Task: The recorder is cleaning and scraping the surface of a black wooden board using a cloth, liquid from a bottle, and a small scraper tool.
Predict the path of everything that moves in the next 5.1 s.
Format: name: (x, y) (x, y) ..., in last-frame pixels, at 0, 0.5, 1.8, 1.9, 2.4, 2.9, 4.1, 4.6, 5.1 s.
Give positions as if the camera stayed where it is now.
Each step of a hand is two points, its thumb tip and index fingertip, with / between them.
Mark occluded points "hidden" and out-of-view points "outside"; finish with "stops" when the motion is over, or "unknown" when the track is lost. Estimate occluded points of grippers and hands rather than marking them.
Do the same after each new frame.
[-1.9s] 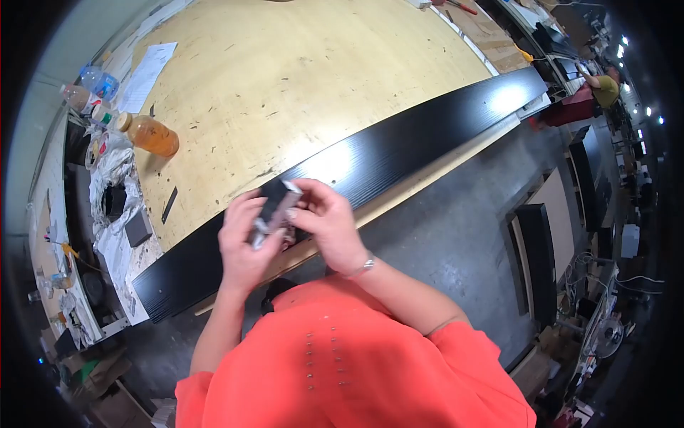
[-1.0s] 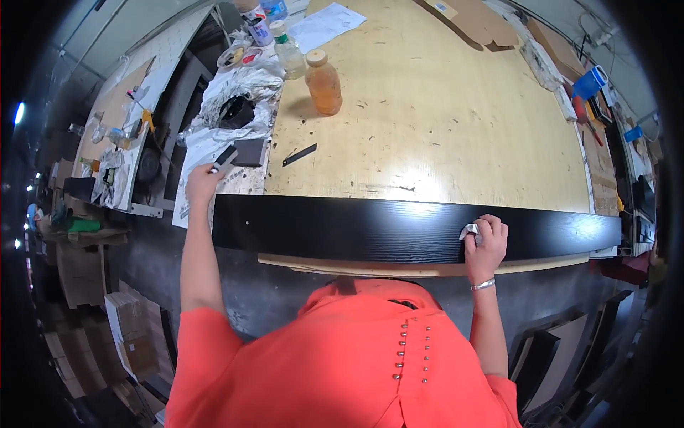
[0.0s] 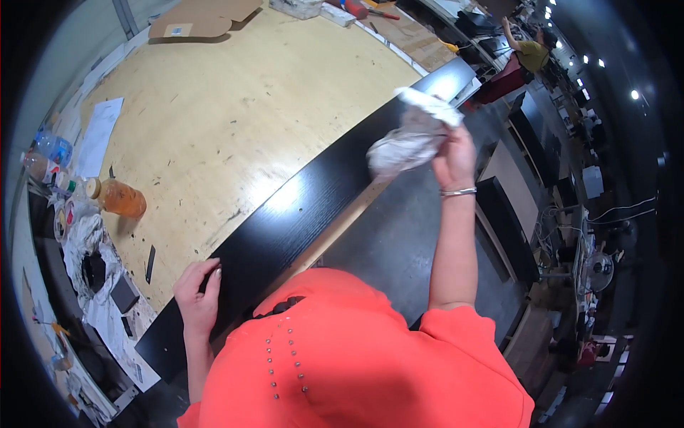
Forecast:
stained white cloth: (411, 134) (404, 155) (364, 135) (397, 98) (430, 71) (324, 147) (197, 307) (303, 179) (257, 237)
long black wooden board: (305, 205) (305, 205) (389, 129) (376, 152) (373, 155) (316, 195) (301, 197) (302, 211) (302, 211)
left hand: (211, 270)/(211, 263) (239, 272)/(238, 261) (334, 170)/(325, 155) (325, 181)/(318, 163) (327, 188)/(322, 170) (360, 171)/(355, 139) (227, 265)/(224, 266) (306, 221)/(301, 212) (253, 278)/(243, 274)
right hand: (440, 116)/(434, 94) (402, 169)/(396, 163) (391, 139)/(381, 117) (423, 106)/(415, 91) (445, 79)/(438, 72) (406, 166)/(372, 130) (385, 109)/(393, 103) (392, 180)/(350, 140) (387, 174)/(355, 141)

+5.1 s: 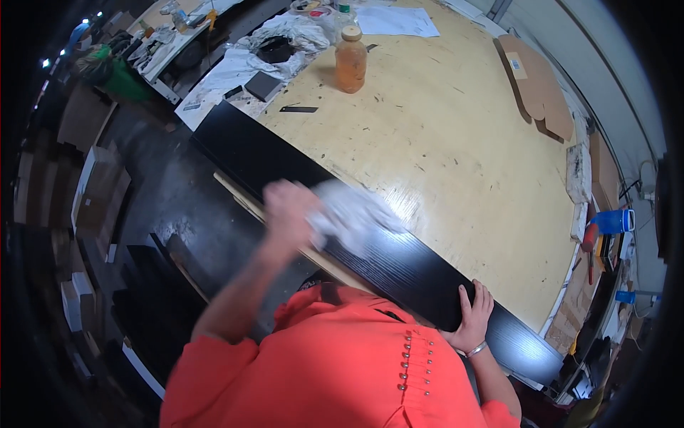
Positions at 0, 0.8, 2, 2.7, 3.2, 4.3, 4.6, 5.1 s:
stained white cloth: (347, 214) (263, 134) (278, 170) (378, 202) (344, 193) (293, 174) (276, 167) (291, 163)
bottle of orange liquid: (349, 62) (349, 62) (349, 62) (349, 62) (349, 62) (349, 60) (333, 59) (314, 114)
left hand: (306, 218)/(308, 208) (268, 175)/(274, 159) (244, 157)/(282, 149) (339, 210)/(342, 212) (309, 187)/(315, 189) (276, 195)/(284, 169) (261, 168)/(267, 153) (281, 162)/(285, 138)
right hand: (436, 327)/(462, 286) (439, 326)/(463, 286) (415, 298)/(434, 259) (383, 211)/(384, 200) (374, 178)/(378, 161) (340, 74)/(365, 51) (339, 72)/(349, 51) (359, 139)/(344, 107)

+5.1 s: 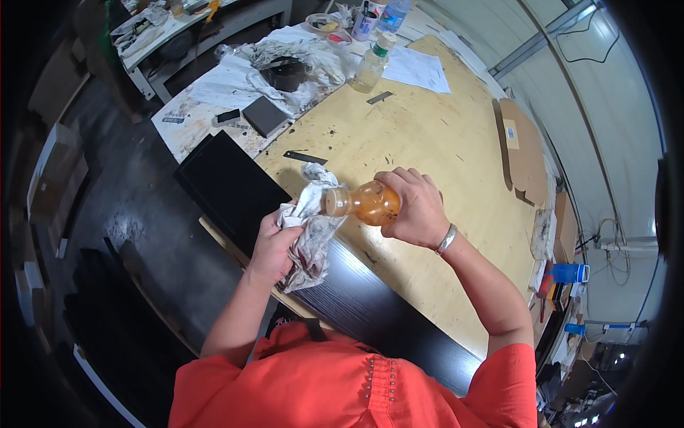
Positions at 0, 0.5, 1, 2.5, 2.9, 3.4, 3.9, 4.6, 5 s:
stained white cloth: (310, 230) (307, 227) (258, 217) (188, 169) (276, 238) (227, 193) (186, 161) (322, 294) (361, 333)
bottle of orange liquid: (367, 203) (365, 184) (389, 120) (379, 117) stops
long black wooden board: (358, 300) (358, 300) (358, 300) (344, 280) (351, 285) (357, 291) (350, 284) (380, 310) (422, 352)
left hand: (300, 228)/(305, 199) (292, 230)/(299, 198) (273, 254)/(289, 226) (190, 168)/(183, 145) (269, 251)/(271, 230) (264, 188)/(257, 174) (214, 155)/(213, 136) (307, 309)/(317, 295) (357, 300)/(365, 309)
right hand: (388, 220)/(379, 184) (383, 199)/(377, 167) (377, 126)/(399, 106) (385, 296)/(392, 291) (386, 295)/(394, 294) (382, 290)/(393, 295) (377, 285)/(388, 291) (382, 288)/(395, 274) (394, 346)/(388, 339)

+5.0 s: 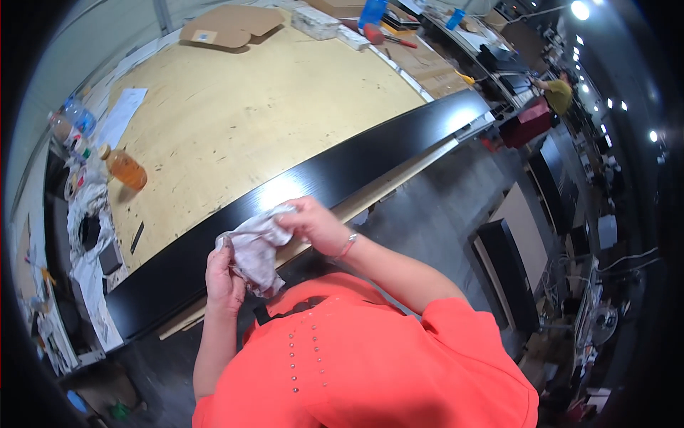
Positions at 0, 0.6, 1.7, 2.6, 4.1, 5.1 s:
stained white cloth: (256, 246) (293, 205) (379, 152) (440, 125) (462, 103) (465, 111)
long black wooden board: (305, 190) (315, 187) (336, 172) (356, 171) (370, 195) (363, 194)
left hand: (223, 239)/(241, 234) (220, 219)/(220, 210) (212, 221)/(214, 214) (221, 226)/(210, 218) (216, 226)/(206, 230) (220, 231)/(215, 230)
right hand: (277, 219)/(273, 222) (249, 243)/(239, 229) (361, 165)/(363, 149) (419, 120)/(419, 110) (463, 108)/(460, 102) (472, 124)/(468, 117)

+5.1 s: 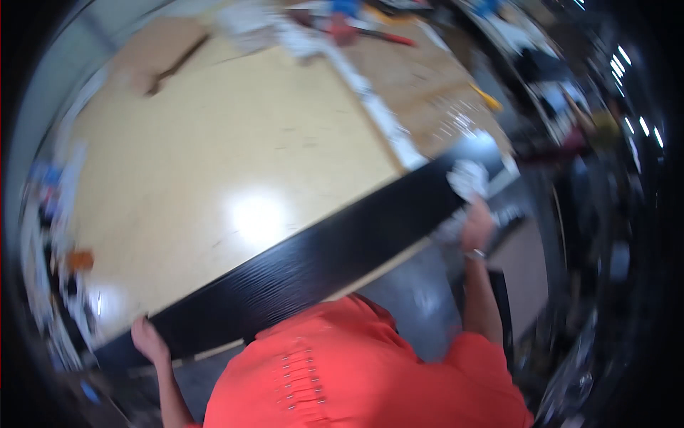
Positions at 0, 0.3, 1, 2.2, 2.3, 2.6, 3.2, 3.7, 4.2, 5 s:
stained white cloth: (468, 184) (381, 203) (137, 338) (132, 336) (129, 338) (110, 380) (163, 399) (143, 386) (129, 369) (127, 370)
small black and gray scraper block: hidden hidden (86, 329) (78, 295) (77, 294) (73, 303) (102, 361) (103, 361) (93, 346) (101, 355)
long black wooden board: (305, 267) (247, 291) (131, 350) stops
left hand: (144, 320)/(144, 314) (158, 310)/(155, 305) (93, 333)/(87, 330) (143, 349)/(137, 343) (140, 351)/(137, 347) (114, 392)/(112, 382) (154, 391)/(155, 393) (138, 380)/(139, 383) (129, 359)/(120, 361) (124, 359)/(120, 363)
right hand: (471, 210)/(471, 194) (388, 214)/(384, 200) (144, 349)/(137, 348) (81, 302)/(80, 294) (81, 302)/(80, 294) (76, 311)/(75, 300) (103, 360)/(98, 357) (103, 358)/(100, 357) (94, 347)/(91, 343) (101, 352)/(98, 351)

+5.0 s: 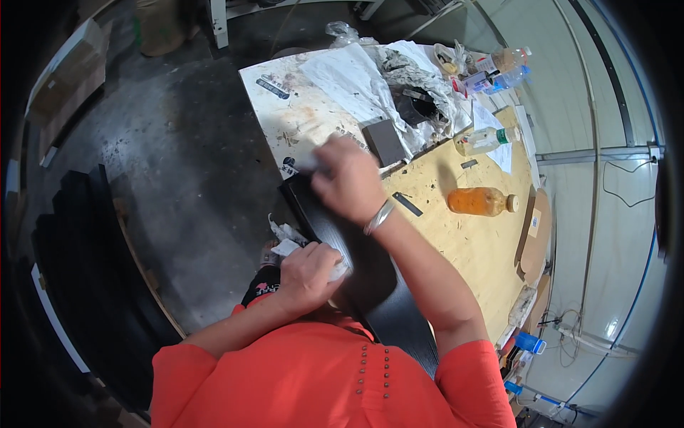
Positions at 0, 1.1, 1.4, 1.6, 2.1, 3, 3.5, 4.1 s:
stained white cloth: (299, 248) (305, 250) (307, 239) (283, 169) (324, 187) (314, 138) (309, 162) (317, 145)
small black and gray scraper block: (310, 164) (358, 145) (417, 215) (413, 226) (403, 223) (405, 228) stops
left hand: (345, 270)/(335, 260) (346, 266)/(336, 257) (322, 246)/(307, 231) (299, 183)/(285, 159) (340, 180)/(341, 166) (334, 125)/(335, 112) (315, 155)/(324, 149) (316, 148)/(329, 134)
right hand: (324, 174)/(322, 161) (357, 155)/(364, 143) (419, 215)/(417, 210) (411, 232)/(412, 227) (400, 227)/(404, 223) (403, 230)/(407, 227) (408, 235)/(411, 231) (406, 235)/(411, 231)

